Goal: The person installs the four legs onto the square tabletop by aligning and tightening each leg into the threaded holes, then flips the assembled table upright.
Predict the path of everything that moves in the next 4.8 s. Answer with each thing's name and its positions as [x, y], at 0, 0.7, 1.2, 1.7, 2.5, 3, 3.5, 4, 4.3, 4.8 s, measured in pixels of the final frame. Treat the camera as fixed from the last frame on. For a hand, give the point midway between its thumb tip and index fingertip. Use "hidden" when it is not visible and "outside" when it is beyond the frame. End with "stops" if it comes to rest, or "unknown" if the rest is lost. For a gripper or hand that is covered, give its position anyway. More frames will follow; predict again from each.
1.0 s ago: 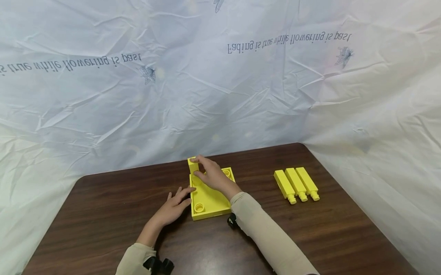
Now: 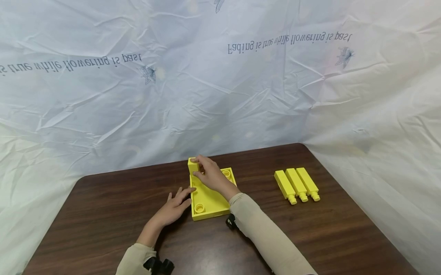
right hand: [191, 170] [191, 170] [194, 171] [207, 169] [248, 168] [266, 174] [269, 176] [273, 181] [273, 183] [273, 179]

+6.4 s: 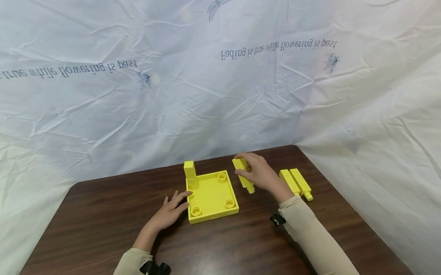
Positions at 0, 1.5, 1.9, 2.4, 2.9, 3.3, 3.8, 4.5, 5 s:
yellow square table leg: [243, 174] [223, 175] [214, 179] [205, 185] [194, 193] [192, 197] stops
right hand: [236, 167] [216, 170] [208, 173] [200, 181] [189, 190] [186, 195] [188, 196] [186, 201] [186, 200]

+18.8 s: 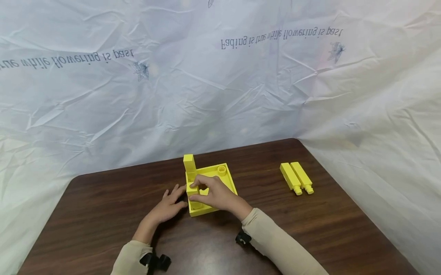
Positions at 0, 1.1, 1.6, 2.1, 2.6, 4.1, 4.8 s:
right hand: [191, 198] [188, 192] [198, 179] [215, 174] [228, 172] [266, 167] [271, 171]

